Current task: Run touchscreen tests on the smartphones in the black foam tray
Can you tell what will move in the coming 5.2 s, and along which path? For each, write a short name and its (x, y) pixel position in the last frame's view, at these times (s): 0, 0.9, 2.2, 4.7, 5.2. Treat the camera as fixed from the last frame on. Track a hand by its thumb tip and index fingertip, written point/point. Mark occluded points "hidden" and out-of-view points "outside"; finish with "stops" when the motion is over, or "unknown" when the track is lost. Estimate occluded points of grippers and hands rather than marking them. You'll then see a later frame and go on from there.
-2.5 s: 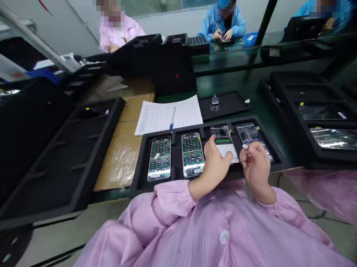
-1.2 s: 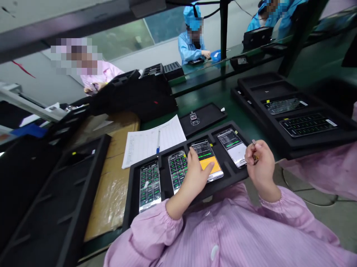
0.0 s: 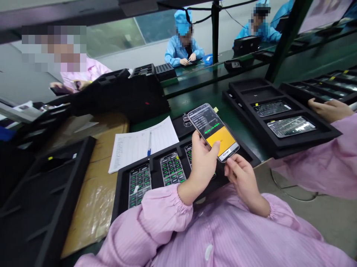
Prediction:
black foam tray: (183, 168) (183, 168) (183, 168) (183, 168) (189, 173)
smartphone with yellow tag: (214, 132) (212, 137) (225, 151) stops
small metal test plug: (229, 159) (255, 157) hidden hidden hidden
left hand: (221, 141)/(208, 129) (217, 143)/(208, 136) (71, 238)/(66, 235) (153, 182)/(123, 169) (151, 183)/(123, 167)
right hand: (227, 158)/(229, 165) (256, 156)/(257, 168) (187, 107)/(195, 112) unknown

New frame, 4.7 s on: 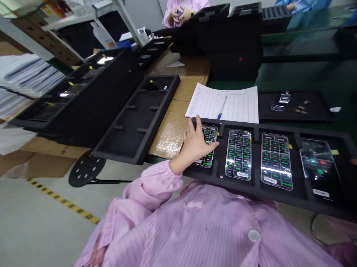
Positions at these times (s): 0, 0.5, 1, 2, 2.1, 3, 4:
black foam tray: (262, 162) (258, 160) (256, 157) stops
left hand: (219, 143)/(199, 115) (214, 142)/(199, 115) (211, 138)/(195, 112) (250, 147)/(255, 125) (246, 146)/(254, 126) (242, 141)/(249, 122) (196, 155)/(206, 144)

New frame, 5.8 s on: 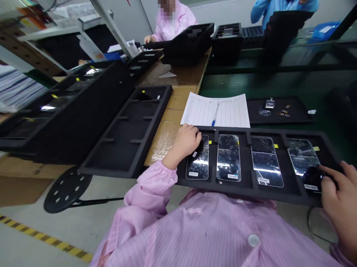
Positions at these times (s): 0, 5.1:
smartphone with two white stickers: (198, 157) (227, 151)
left hand: (200, 133)/(199, 137) (185, 151)/(189, 137)
right hand: (325, 177)/(319, 164) (245, 153)/(237, 155)

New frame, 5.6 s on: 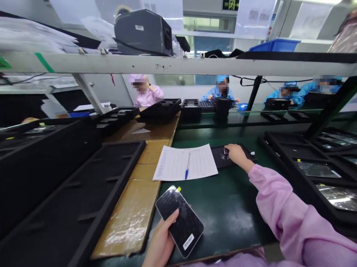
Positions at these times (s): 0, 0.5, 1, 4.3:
smartphone with two white stickers: (180, 221) (213, 187) (263, 136) hidden
right hand: (221, 151)/(223, 148) (217, 164)/(212, 153) (296, 140)/(280, 143) unknown

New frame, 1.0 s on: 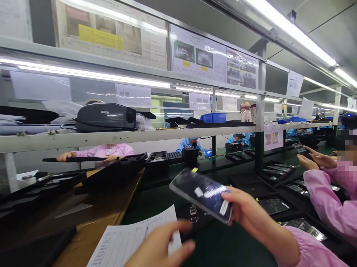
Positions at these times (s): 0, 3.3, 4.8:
black foam tray: (273, 208) hidden outside

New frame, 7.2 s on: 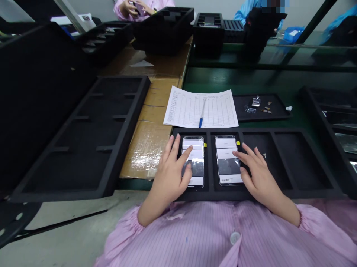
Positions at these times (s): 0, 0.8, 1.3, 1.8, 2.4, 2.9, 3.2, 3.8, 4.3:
left hand: (187, 164)/(193, 148) (187, 176)/(195, 160) (181, 176)/(188, 160) (183, 169)/(186, 150) (172, 183)/(181, 171) (175, 191)/(186, 177) (179, 188)/(187, 175) (190, 163)/(180, 142) (203, 157)/(193, 145)
right hand: (242, 168)/(232, 154) (245, 171)/(235, 164) (254, 170)/(247, 156) (245, 171)/(240, 153) (239, 178)/(229, 170) (234, 181)/(223, 172) (233, 183)/(224, 171) (246, 178)/(238, 164) (270, 118)/(266, 118)

